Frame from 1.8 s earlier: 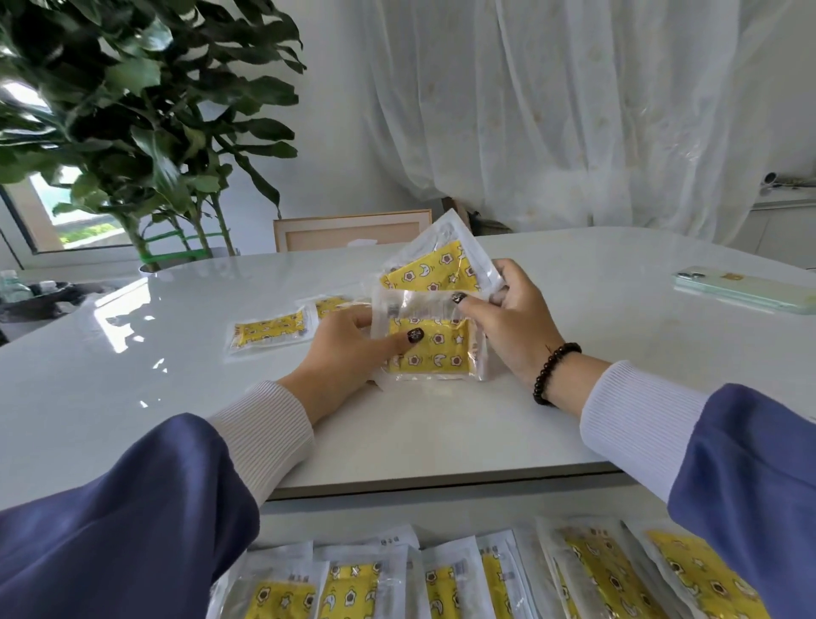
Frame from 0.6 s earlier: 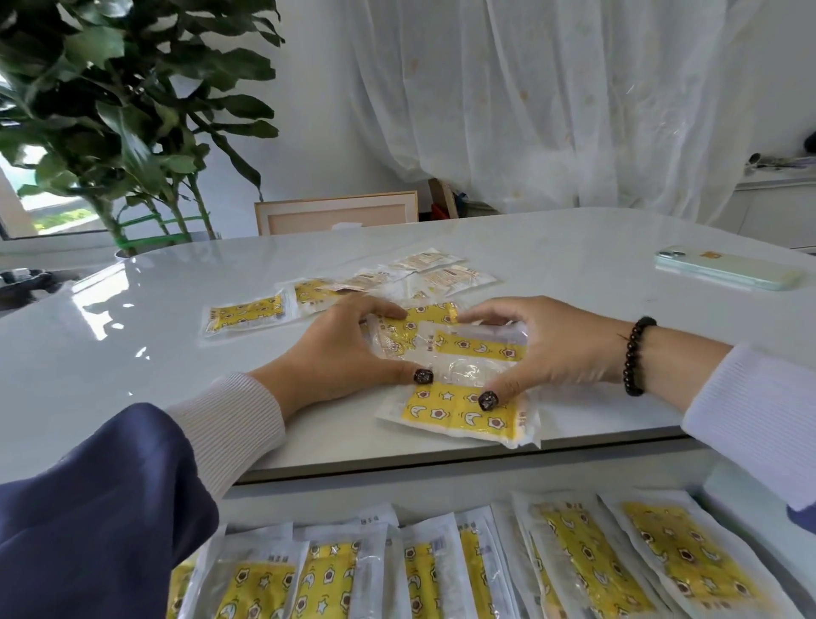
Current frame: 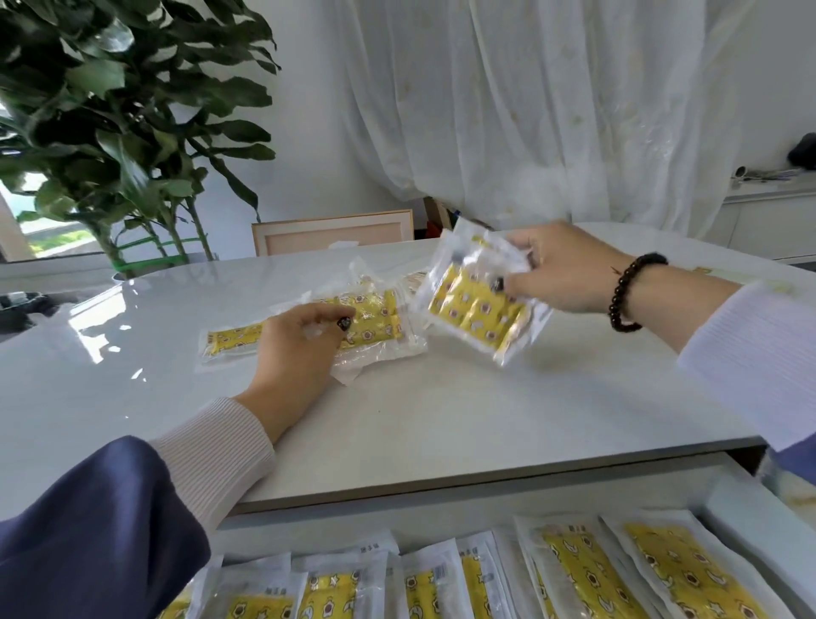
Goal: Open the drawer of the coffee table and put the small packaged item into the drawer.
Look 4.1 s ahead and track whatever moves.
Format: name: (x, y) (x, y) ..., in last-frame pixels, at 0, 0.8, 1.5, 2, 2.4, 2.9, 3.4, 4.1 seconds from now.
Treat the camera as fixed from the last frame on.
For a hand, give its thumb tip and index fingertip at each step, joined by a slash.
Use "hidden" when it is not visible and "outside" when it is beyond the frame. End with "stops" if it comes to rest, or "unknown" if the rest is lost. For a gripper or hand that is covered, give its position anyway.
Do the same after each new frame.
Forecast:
small bunch of yellow packets: (367, 319) (386, 318) (382, 330) (380, 332) (373, 332) (284, 425) (227, 543) (216, 577)
yellow patterned packet: (481, 304) (464, 438) (456, 447) (495, 355) (473, 360) (475, 477) (476, 560) (446, 580)
yellow patterned packet: (474, 340) (477, 307) (474, 425) (494, 341) (476, 351) (480, 450) (481, 532) (451, 565)
left hand: (341, 323)/(355, 312) (386, 345)/(399, 335) (384, 356)/(374, 297) (372, 339)/(353, 309) (361, 345)/(333, 312) (220, 471)/(150, 414) outside/(40, 602) outside
right hand: (502, 284)/(498, 281) (470, 307)/(481, 307) (453, 447)/(463, 411) (469, 365)/(487, 338) (498, 367)/(500, 358) (452, 587)/(501, 543) outside/(499, 550) (455, 586)/(481, 572)

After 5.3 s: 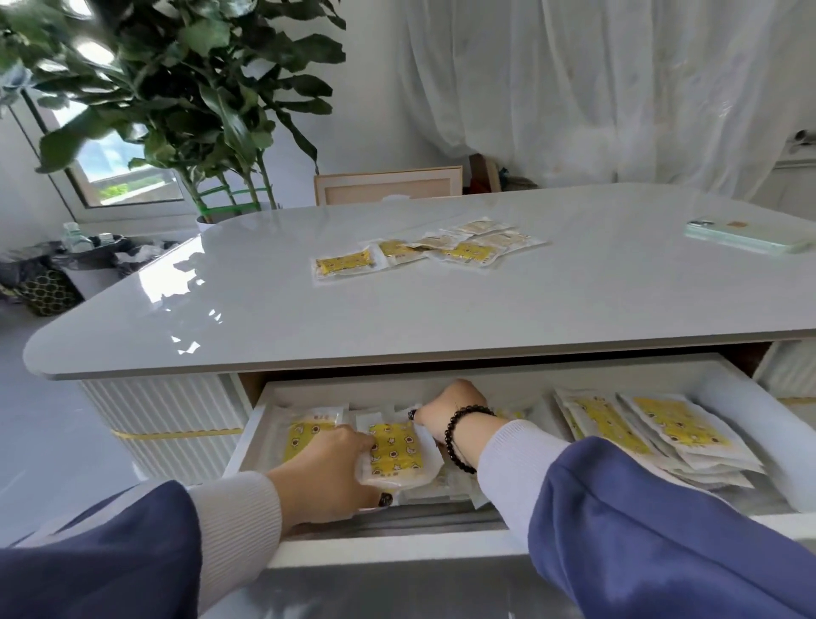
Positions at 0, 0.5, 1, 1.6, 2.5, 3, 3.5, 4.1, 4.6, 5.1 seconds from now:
yellow patterned packet: (344, 263) (344, 263) (344, 263) (356, 256) (384, 258) (403, 254) (392, 257) (398, 248) (384, 247) (366, 239)
yellow patterned packet: (469, 253) (469, 253) (469, 253) (469, 253) (475, 260) (481, 256) (446, 257) (405, 255) (394, 259) (369, 238)
yellow patterned packet: (507, 241) (507, 241) (507, 241) (507, 241) (507, 241) (507, 241) (507, 241) (489, 240) (491, 241) (502, 239)
left hand: (386, 491)/(385, 440) (389, 503)/(379, 414) (386, 342)/(392, 347) (389, 265)/(364, 233) (389, 262)/(375, 227) (392, 262)/(386, 230) (378, 254)/(398, 233) (366, 250)/(381, 229) (393, 260)/(374, 232) (364, 241)/(359, 209)
right hand: (422, 410)/(436, 407) (433, 413)/(439, 412) (452, 343)/(439, 347) (495, 250)/(496, 242) (476, 267)/(481, 256) (481, 264)/(493, 243) (465, 253)/(445, 231) (472, 252)/(487, 239) (487, 250)/(509, 241) (439, 260)/(428, 255)

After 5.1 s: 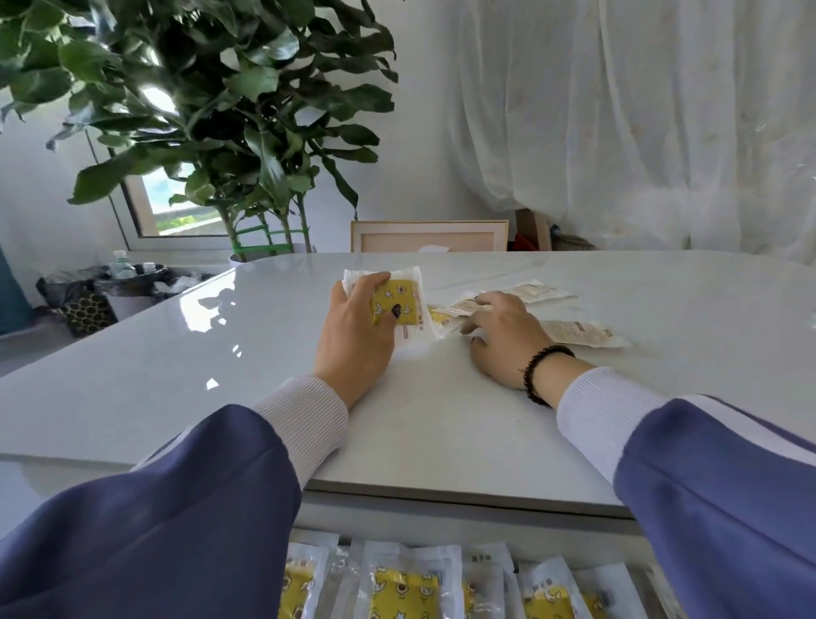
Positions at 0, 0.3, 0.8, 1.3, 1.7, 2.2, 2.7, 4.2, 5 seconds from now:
yellow patterned packet: (390, 303) (394, 305) (406, 313) (410, 318) (413, 317) (415, 319) (421, 321) outside outside
yellow patterned packet: (393, 304) (396, 307) (407, 314) (412, 319) (414, 319) (416, 320) (422, 322) outside outside
yellow patterned packet: (580, 334) (580, 334) (580, 334) (549, 331) (561, 294) (567, 303) (568, 302) outside outside
yellow patterned packet: (469, 306) (478, 307) (588, 274) (537, 319) (545, 249) (544, 282) (548, 288) outside outside
left hand: (386, 307)/(384, 267) (390, 310)/(386, 269) (403, 318)/(401, 279) (407, 321)/(407, 282) (408, 322)/(408, 282) (412, 324)/(414, 283) (417, 326)/(418, 285) outside/(617, 554) outside/(529, 589)
right hand: (479, 336)/(465, 327) (494, 318)/(489, 311) (604, 270)/(607, 248) (524, 333)/(542, 323) (586, 263)/(577, 285) (584, 291)/(588, 275) (568, 318)/(569, 307) outside outside/(651, 545)

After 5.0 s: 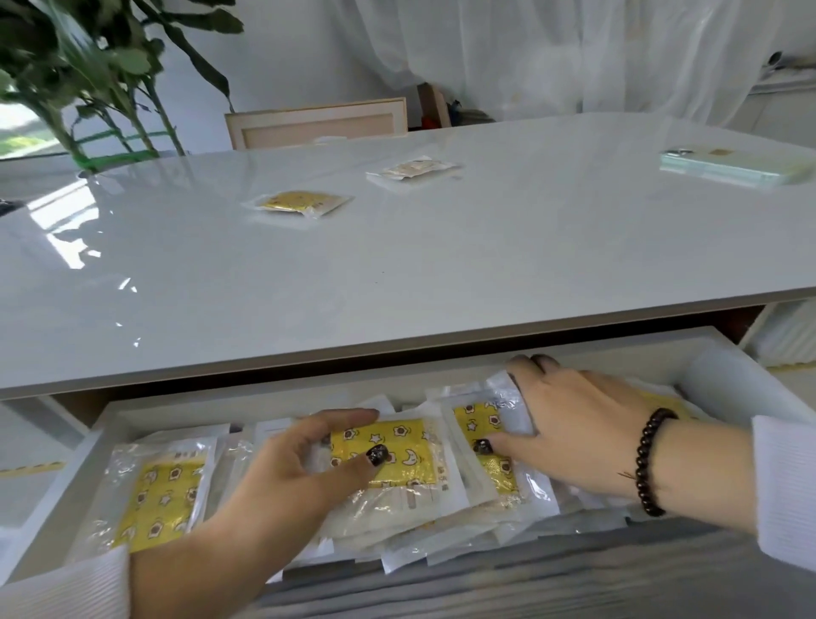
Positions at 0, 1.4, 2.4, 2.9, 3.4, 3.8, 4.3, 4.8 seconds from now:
yellow patterned packet: (301, 203) (301, 203) (301, 203) (313, 199) (307, 219) (304, 213) (280, 169) (311, 177)
yellow patterned packet: (413, 168) (413, 168) (413, 168) (406, 171) (395, 194) (387, 198) (346, 197) (330, 200)
left hand: (381, 465)/(388, 420) (661, 403)/(667, 392) (308, 263)/(329, 236) (311, 212)/(302, 178) (287, 203)/(277, 192) (315, 228)/(276, 182) (263, 206)/(230, 173) (313, 221)/(296, 198)
right hand: (474, 424)/(500, 368) (719, 452)/(779, 469) (536, 230)/(536, 250) (404, 172)/(411, 156) (388, 182)/(393, 174) (404, 191)/(389, 186) (343, 191)/(348, 169) (328, 206)/(350, 139)

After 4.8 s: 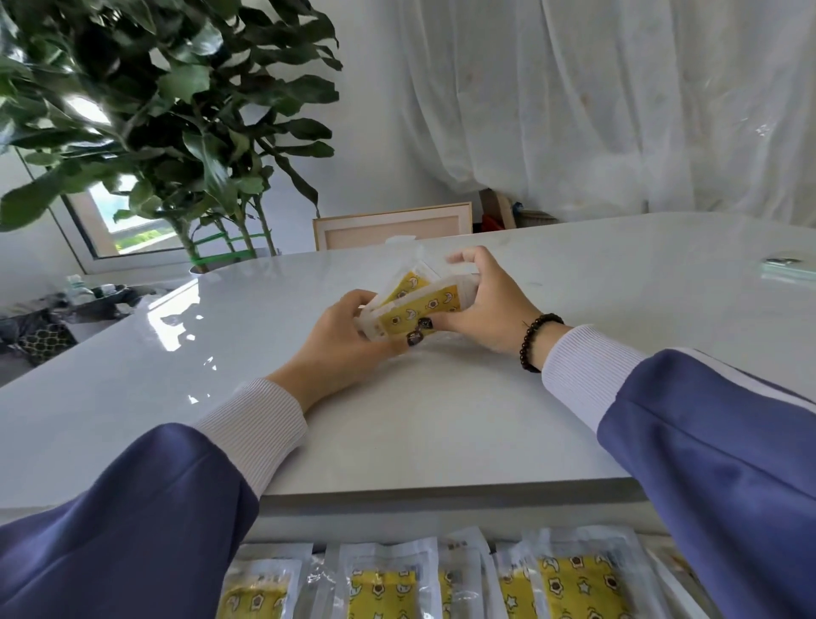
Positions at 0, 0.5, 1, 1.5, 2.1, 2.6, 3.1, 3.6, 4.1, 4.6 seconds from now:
white coffee table drawer: (459, 562) (459, 562) (459, 562) (459, 562) (459, 562) (459, 562) (459, 562) (522, 581) (510, 519) (504, 497)
yellow patterned packet: (408, 294) (414, 309) (412, 384) outside outside outside outside hidden hidden hidden
yellow patterned packet: (420, 310) (419, 317) (419, 386) outside (513, 597) outside outside outside hidden hidden
left hand: (408, 334)/(392, 312) (398, 345)/(396, 317) (392, 413)/(373, 398) outside/(218, 578) outside/(324, 614) outside outside outside outside/(436, 430) (428, 529)/(415, 457)
right hand: (423, 321)/(444, 259) (427, 323)/(415, 286) (438, 396)/(459, 408) outside outside (513, 607)/outside outside/(533, 604) outside outside/(591, 414) (632, 541)/(651, 488)

